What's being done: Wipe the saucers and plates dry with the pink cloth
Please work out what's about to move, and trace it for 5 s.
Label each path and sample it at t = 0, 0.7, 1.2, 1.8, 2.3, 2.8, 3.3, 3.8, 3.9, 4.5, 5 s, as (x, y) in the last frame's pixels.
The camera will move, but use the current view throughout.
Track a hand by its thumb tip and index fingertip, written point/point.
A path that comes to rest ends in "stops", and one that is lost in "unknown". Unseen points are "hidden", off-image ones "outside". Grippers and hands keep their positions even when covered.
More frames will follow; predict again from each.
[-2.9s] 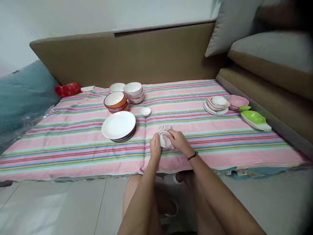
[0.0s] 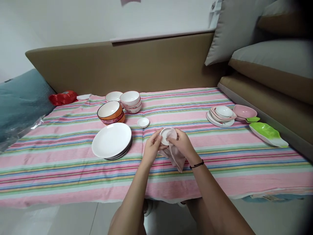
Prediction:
small white saucer: (167, 136) (166, 137) (162, 133) (161, 135) (160, 133) (163, 133) (163, 133) (166, 133) stops
pink cloth: (175, 153) (175, 152) (170, 148) (169, 146) (170, 149) (170, 150) (170, 153) stops
left hand: (164, 136)/(164, 129) (171, 143)/(166, 132) (159, 135)/(162, 129) (160, 136)/(160, 129) (158, 134)/(157, 128) (161, 135)/(159, 128) (160, 135)/(158, 128) (163, 137)/(161, 128) (161, 136)/(160, 128) (161, 136)/(161, 129) (162, 138)/(161, 131)
right hand: (167, 137)/(169, 135) (166, 132)/(170, 133) (164, 136)/(169, 136) (163, 132)/(169, 137) (164, 134)/(164, 131) (164, 129)/(168, 134) (161, 135)/(165, 134) (162, 132)/(167, 134) (161, 136)/(166, 133) (160, 134)/(166, 134) (165, 130)/(174, 137)

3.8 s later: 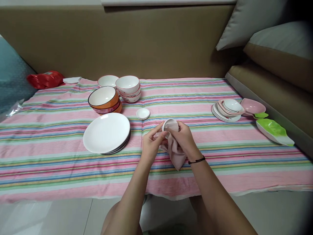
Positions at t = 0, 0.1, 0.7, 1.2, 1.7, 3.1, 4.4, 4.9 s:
right hand: (165, 126)/(170, 128) (164, 130)/(169, 126) (164, 128)/(170, 128) (169, 124)/(178, 132) (163, 127)/(169, 128) (165, 126)/(170, 128) (163, 131)/(169, 126) (169, 123)/(175, 128)

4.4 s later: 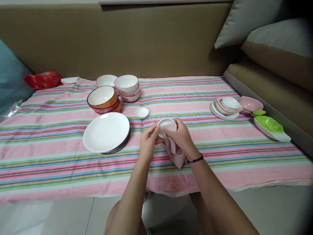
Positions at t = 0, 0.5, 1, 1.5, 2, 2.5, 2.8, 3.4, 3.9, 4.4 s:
small white saucer: (166, 127) (166, 125) (164, 123) (165, 122) (163, 130) (160, 130) (160, 126) (162, 127) (161, 130) (164, 126)
left hand: (162, 127)/(162, 122) (164, 128)/(162, 120) (165, 132)/(161, 120) (164, 130)/(160, 123) (163, 128)/(163, 126) (158, 129)/(158, 133) (159, 128)/(158, 131) (160, 128)/(158, 127) (160, 130)/(158, 126) (164, 129)/(157, 130)
right hand: (163, 130)/(169, 125) (169, 121)/(174, 126) (170, 121)/(176, 129) (164, 125)/(170, 126) (168, 123)/(177, 133) (165, 125)/(175, 134) (163, 126)/(168, 132) (167, 123)/(172, 132) (166, 125)/(172, 133) (162, 128)/(168, 124)

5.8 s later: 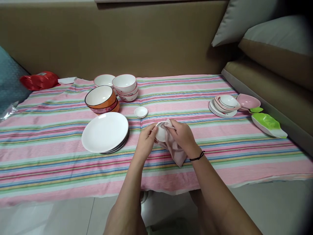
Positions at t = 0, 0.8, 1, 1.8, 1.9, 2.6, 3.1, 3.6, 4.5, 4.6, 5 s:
small white saucer: (162, 133) (159, 131) (158, 137) (160, 134) (159, 133) (162, 125) (162, 124) (165, 128) (163, 130) (162, 127) (162, 128)
pink cloth: (176, 147) (173, 147) (170, 145) (168, 137) stops
left hand: (160, 127)/(163, 128) (157, 126)/(160, 127) (157, 125)/(159, 136) (154, 124)/(156, 133) (152, 122)/(157, 129) (159, 126)/(156, 122) (157, 126)/(151, 119) (165, 127)/(162, 124) (160, 125)/(161, 126) (163, 127)/(160, 125) (163, 127)/(161, 125)
right hand: (167, 125)/(169, 129) (166, 124)/(164, 123) (164, 129)/(159, 123) (165, 124)/(167, 132) (164, 124)/(173, 134) (170, 122)/(169, 130) (169, 121)/(176, 132) (170, 120)/(176, 130) (167, 122)/(173, 130) (169, 121)/(176, 130) (169, 121)/(176, 131)

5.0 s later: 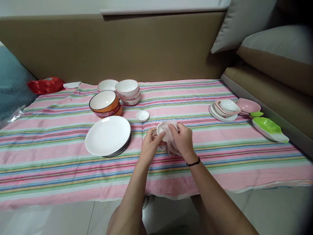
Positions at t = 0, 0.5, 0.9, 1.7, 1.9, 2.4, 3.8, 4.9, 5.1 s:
small white saucer: (164, 131) (164, 131) (164, 132) (163, 136) (163, 138) (161, 138) (161, 138) hidden hidden
pink cloth: (171, 140) (171, 140) (171, 139) (170, 140) (170, 140) (169, 142) (169, 140) (153, 135) (157, 133)
left hand: (165, 131)/(163, 129) (164, 131)/(161, 127) (164, 132)/(161, 130) (162, 130)/(162, 130) (163, 131)/(165, 132) (163, 132)/(161, 130) (158, 129)/(158, 134) (158, 130)/(162, 126) (156, 128)/(163, 125)
right hand: (171, 125)/(178, 135) (171, 125)/(175, 134) (171, 126)/(178, 135) (169, 128)/(168, 123) (169, 130)/(165, 123) (166, 129)/(168, 137) (167, 128)/(167, 135) (155, 139)/(151, 123) (155, 138)/(153, 123)

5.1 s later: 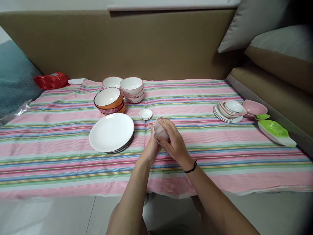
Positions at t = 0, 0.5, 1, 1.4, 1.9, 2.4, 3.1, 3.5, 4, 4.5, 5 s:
small white saucer: hidden (167, 132) (164, 135) (170, 128) (171, 132) (170, 127) (166, 133) (165, 133) (165, 128) (158, 128) (165, 129)
pink cloth: (161, 131) (171, 133) (168, 135) (169, 143) (164, 142) (167, 138) (167, 143) (168, 145) (166, 144) (163, 145) (164, 147)
left hand: (160, 126)/(167, 123) (177, 141)/(170, 121) (174, 145)/(166, 121) (164, 129)/(168, 136) (158, 129)/(161, 130) (165, 130)/(166, 123) (158, 131)/(164, 128) (161, 133)/(165, 129) (166, 134)/(164, 127) (154, 131)/(154, 127) (162, 131)/(161, 129)
right hand: (158, 136)/(157, 121) (176, 123)/(164, 120) (171, 123)/(166, 132) (170, 127)/(170, 122) (173, 127)/(172, 130) (170, 130)/(169, 120) (169, 131)/(173, 138) (171, 131)/(168, 136) (169, 126)/(166, 130) (187, 120)/(182, 122) (171, 127)/(171, 130)

